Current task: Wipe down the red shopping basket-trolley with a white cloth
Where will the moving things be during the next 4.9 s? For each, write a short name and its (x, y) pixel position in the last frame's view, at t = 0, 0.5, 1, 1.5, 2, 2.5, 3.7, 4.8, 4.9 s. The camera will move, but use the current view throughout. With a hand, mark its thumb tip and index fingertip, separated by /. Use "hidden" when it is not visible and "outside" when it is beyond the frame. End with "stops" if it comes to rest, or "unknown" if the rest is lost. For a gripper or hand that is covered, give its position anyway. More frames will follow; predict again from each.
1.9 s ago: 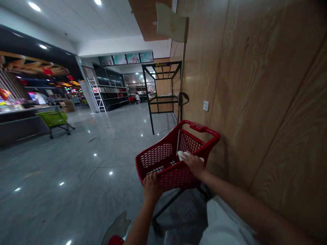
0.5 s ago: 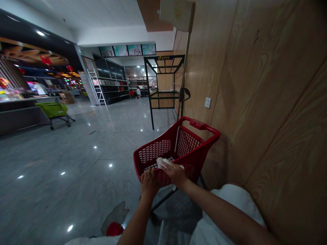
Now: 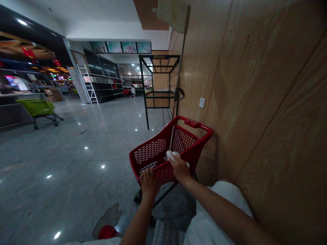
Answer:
white cloth: (172, 156) (184, 148) (153, 164) (177, 152) (175, 154) (152, 165) (179, 152) (173, 154) (158, 162)
right hand: (174, 162)/(167, 155) (188, 154)/(179, 150) (158, 172)/(150, 167) (180, 161)/(172, 154) (181, 160)/(171, 155) (155, 175)/(148, 168) (184, 157)/(176, 153) (176, 160)/(170, 154) (162, 170)/(156, 163)

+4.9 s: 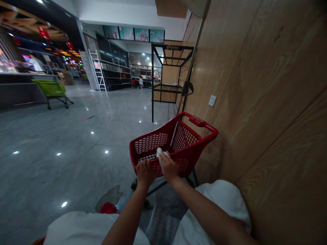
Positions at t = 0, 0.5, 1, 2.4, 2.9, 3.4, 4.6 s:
red shopping basket-trolley: (171, 148) (171, 149) (172, 148) (172, 149) (171, 150) (170, 149) (165, 151)
white cloth: (161, 153) (192, 143) (154, 159) (186, 146) (174, 154) (165, 153) (194, 144)
left hand: (152, 168)/(150, 161) (150, 169)/(150, 162) (152, 169)/(152, 163) (153, 170)/(153, 163) (147, 172)/(147, 165) (146, 172)/(145, 164) (176, 166)/(175, 152)
right hand: (164, 162)/(159, 154) (196, 152)/(187, 146) (158, 168)/(151, 161) (190, 153)/(183, 147) (180, 161)/(171, 155) (167, 160)/(162, 155) (201, 150)/(192, 144)

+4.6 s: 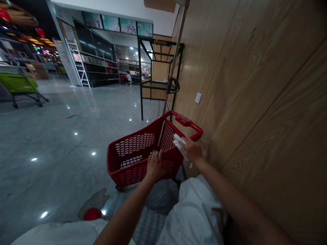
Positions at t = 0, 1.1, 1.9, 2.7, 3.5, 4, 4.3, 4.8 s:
red shopping basket-trolley: (151, 151) (138, 149) (124, 154) (117, 154) (118, 142) (118, 131) (119, 128) (120, 125)
white cloth: (179, 142) (176, 140) (159, 137) (148, 134) (149, 126) (144, 119) (128, 124) (134, 120)
left hand: (162, 165)/(161, 151) (145, 152)/(142, 145) (167, 146)/(158, 134) (153, 152)/(149, 146) (145, 141)/(143, 137) (137, 136)/(134, 132) (127, 132)/(127, 135) (129, 131)/(129, 132)
right hand: (186, 148)/(177, 143) (179, 140)/(173, 137) (164, 148)/(157, 143) (151, 137)/(146, 134) (150, 130)/(146, 125) (144, 122)/(141, 120) (128, 130)/(124, 127) (138, 124)/(131, 119)

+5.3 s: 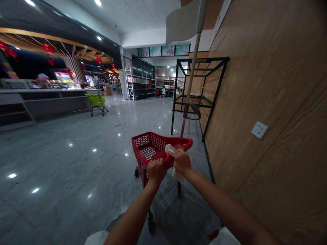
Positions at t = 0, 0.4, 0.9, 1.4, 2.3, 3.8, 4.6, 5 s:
red shopping basket-trolley: (156, 154) (157, 152) (156, 152) (157, 153) (160, 157) (170, 154) (169, 162) (169, 162)
white cloth: (170, 150) (182, 146) (178, 148) (179, 147) (183, 155) (179, 162) (174, 176) (179, 174)
right hand: (175, 157)/(168, 150) (184, 151)/(176, 144) (182, 153)/(174, 148) (184, 153)/(175, 148) (185, 161)/(178, 156) (181, 164)/(176, 158) (173, 167)/(167, 161) (179, 168)/(174, 162)

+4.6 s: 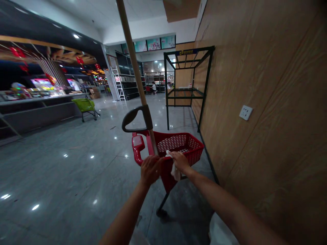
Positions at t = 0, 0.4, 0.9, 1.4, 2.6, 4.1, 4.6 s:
red shopping basket-trolley: (168, 152) (168, 153) (168, 154) (169, 156) (167, 156) (167, 160) (163, 161)
white cloth: (174, 165) (178, 163) (186, 165) (165, 169) (168, 168) (193, 171) (186, 172)
left hand: (159, 161)/(164, 157) (167, 158)/(167, 161) (162, 158)/(161, 163) (160, 159)/(159, 163) (163, 160)/(162, 163) (186, 168)/(186, 165) (185, 172)/(185, 171)
right hand: (172, 157)/(166, 152) (178, 158)/(173, 153) (186, 159)/(180, 154) (167, 165)/(161, 158) (172, 163)/(167, 158) (193, 168)/(188, 163) (189, 174)/(184, 166)

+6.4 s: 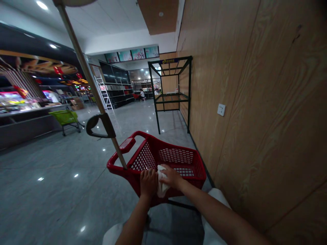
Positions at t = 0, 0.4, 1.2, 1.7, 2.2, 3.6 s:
red shopping basket-trolley: (159, 167) (159, 169) (163, 165) (163, 161) stops
white cloth: (162, 180) (175, 184) (179, 177) (175, 168) (196, 169) (167, 167)
left hand: (155, 174)/(155, 171) (155, 175)/(155, 175) (160, 168)/(159, 169) (164, 162)/(163, 163) stops
right hand: (160, 178)/(158, 170) (178, 182)/(171, 174) (182, 175)/(178, 170) (174, 168)/(173, 161) (193, 165)/(190, 160) (167, 165)/(162, 160)

